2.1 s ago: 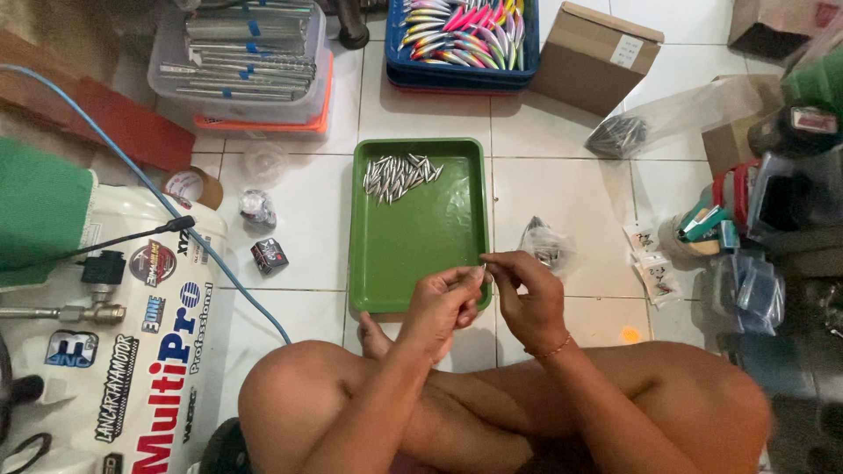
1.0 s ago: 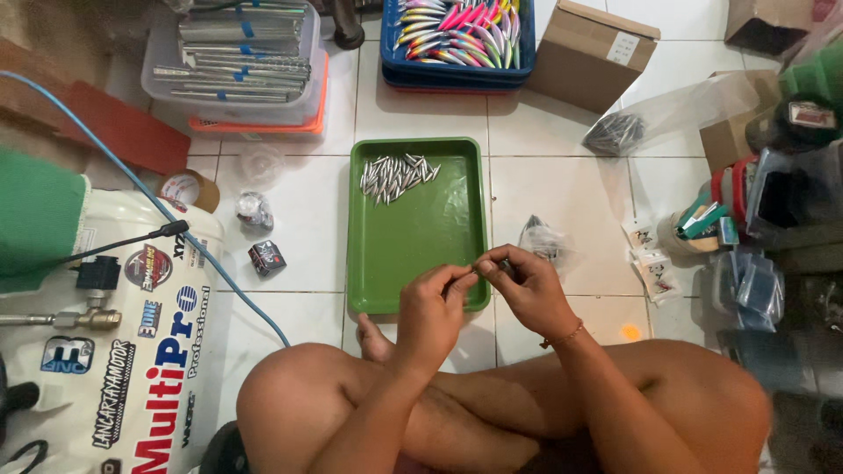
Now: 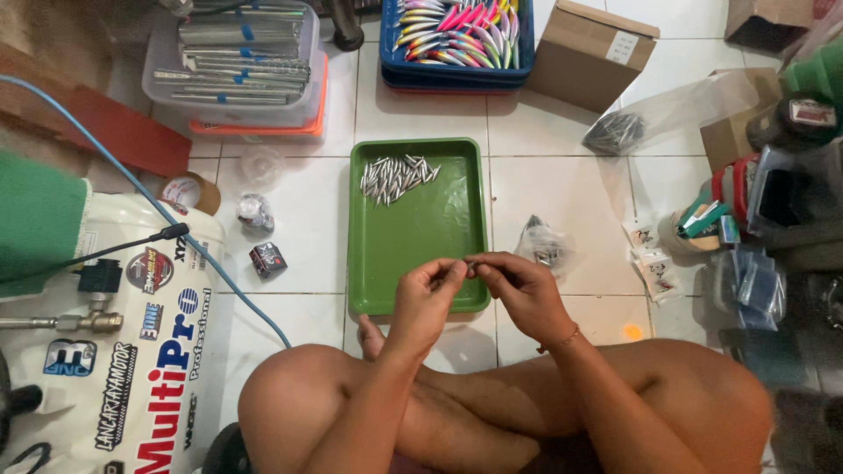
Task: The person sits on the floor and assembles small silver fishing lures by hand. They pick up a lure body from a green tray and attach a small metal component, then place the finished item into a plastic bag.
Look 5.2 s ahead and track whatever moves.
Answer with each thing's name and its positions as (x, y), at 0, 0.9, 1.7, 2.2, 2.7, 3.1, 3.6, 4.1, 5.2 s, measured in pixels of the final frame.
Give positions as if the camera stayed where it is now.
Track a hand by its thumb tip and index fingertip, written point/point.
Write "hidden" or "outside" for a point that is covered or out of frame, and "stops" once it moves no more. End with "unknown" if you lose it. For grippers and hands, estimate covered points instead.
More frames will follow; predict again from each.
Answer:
left hand: (464, 261)/(471, 263) (469, 270)/(473, 270) (460, 259)/(465, 256) (473, 267)/(479, 271) (479, 272)/(487, 282) (473, 269)/(479, 270) (474, 268)/(475, 265) (480, 273)/(479, 270) (477, 279)/(474, 280)
right hand: (481, 267)/(471, 258) (480, 264)/(471, 254) (488, 261)/(480, 252) (488, 262)/(479, 251) (487, 264)/(480, 255) (495, 253)/(481, 242) (487, 258)/(475, 249) (488, 261)/(481, 253) (488, 275)/(478, 273)

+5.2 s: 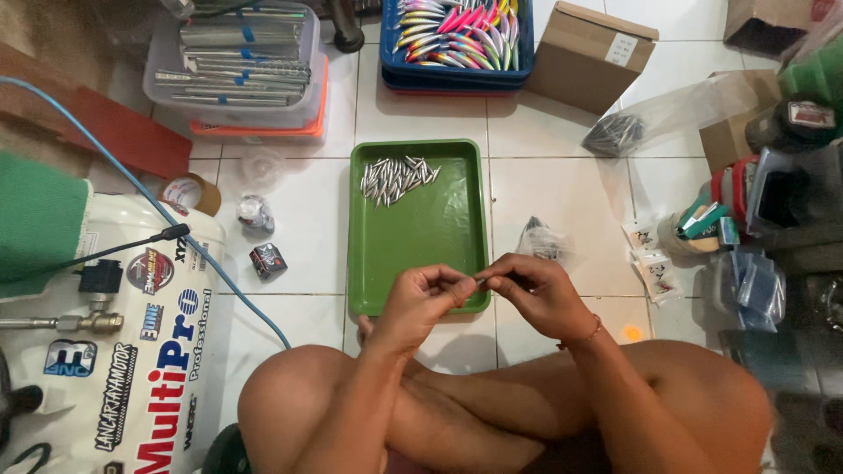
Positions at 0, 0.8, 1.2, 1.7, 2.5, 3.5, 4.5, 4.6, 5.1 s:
small silver lure: (478, 280) (473, 265) (470, 261) (476, 270) (473, 270) (476, 261) stops
left hand: (476, 280)/(473, 280) (473, 272)/(471, 275) (469, 265)/(465, 269) (472, 274)/(476, 280) (468, 267)/(472, 273) (470, 264)/(474, 266) (471, 272)/(469, 260) stops
right hand: (488, 275)/(477, 273) (482, 260)/(470, 251) (491, 257)/(482, 242) (484, 261)/(478, 258) (482, 268)/(474, 261) (489, 257)/(480, 251) stops

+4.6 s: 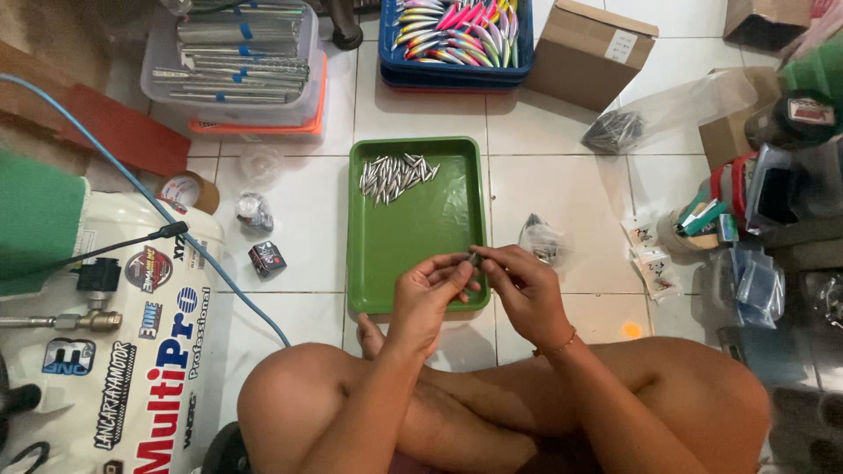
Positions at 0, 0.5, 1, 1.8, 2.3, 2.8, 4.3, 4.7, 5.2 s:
small silver lure: (473, 258) (473, 259) (476, 259) (467, 258) (452, 261) (373, 181) hidden hidden hidden
small silver lure: hidden hidden hidden hidden hidden hidden (525, 241) (499, 239) (480, 262)
left hand: (469, 267)/(466, 257) (473, 268)/(470, 262) (473, 268)/(472, 259) (467, 264)/(466, 257) (468, 263)/(460, 254) (379, 188)/(379, 179) (458, 217)/(461, 213) (482, 265)/(489, 264) (477, 267)/(483, 271)
right hand: (487, 261)/(478, 249) (486, 259)/(478, 247) (487, 257)/(483, 252) (494, 254)/(484, 241) (477, 268)/(475, 262) (563, 264)/(557, 261) (532, 235)/(536, 230) (503, 245)/(500, 235) (495, 264)/(483, 255)

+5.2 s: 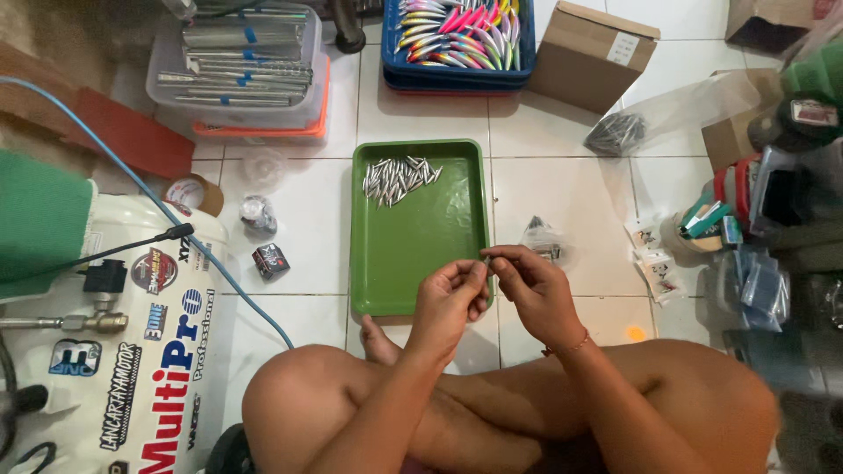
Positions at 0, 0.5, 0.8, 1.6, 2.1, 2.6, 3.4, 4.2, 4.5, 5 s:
small silver lure: (486, 261) (487, 265) (487, 266) (481, 263) (484, 264) (482, 260) (485, 262) (479, 258) (477, 263) (479, 277)
right hand: (502, 263)/(489, 253) (499, 265)/(491, 257) (496, 264)/(488, 255) (494, 260)/(483, 251) (493, 263)/(488, 254) (496, 259)/(485, 250) (497, 261)/(488, 254) (495, 261)/(481, 254) (493, 263)/(478, 256) (490, 275)/(482, 271)

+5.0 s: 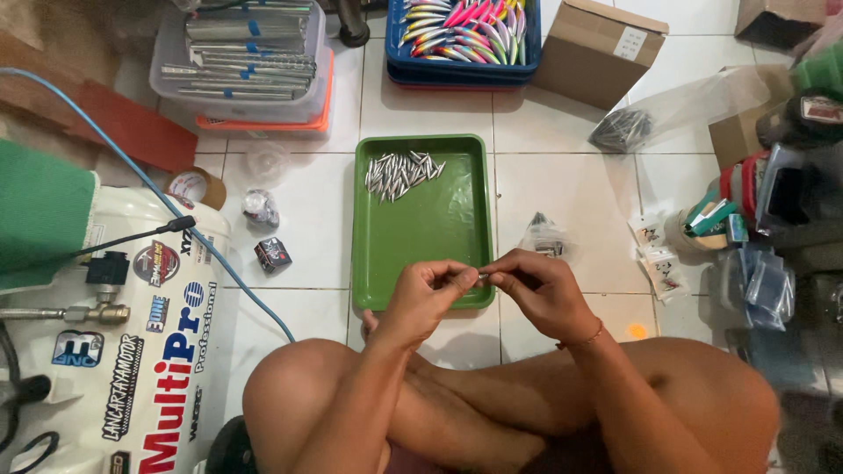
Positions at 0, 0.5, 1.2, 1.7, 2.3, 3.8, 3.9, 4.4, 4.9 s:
small silver lure: (479, 275) (477, 262) (479, 259) (477, 255) (480, 268) (458, 247) (464, 246) (480, 256) (479, 257)
left hand: (480, 271)/(482, 277) (475, 266)/(482, 270) (481, 268)/(478, 263) (473, 261)/(472, 256) (474, 270)/(474, 267) (462, 250)/(464, 246) (463, 252)/(464, 249) (477, 262)/(480, 261) (479, 264)/(480, 262)
right hand: (490, 273)/(482, 268) (487, 257)/(476, 248) (488, 254)/(484, 251) (493, 260)/(483, 250) (492, 267)/(484, 261) (480, 266)/(476, 260) (487, 260)/(482, 248) stops

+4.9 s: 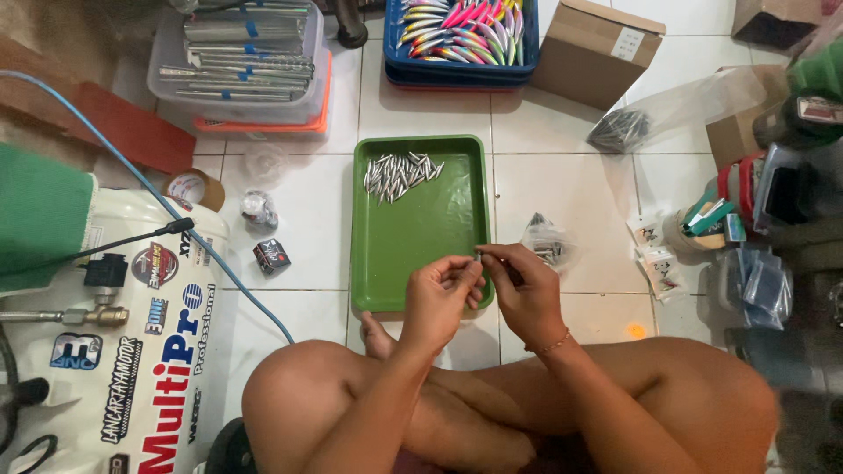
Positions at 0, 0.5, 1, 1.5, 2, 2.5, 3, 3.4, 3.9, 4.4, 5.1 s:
small silver lure: (478, 258) (474, 252) (477, 263) (479, 273) (478, 257) (477, 258) (482, 265) (483, 267) (470, 248) (478, 256) (460, 255)

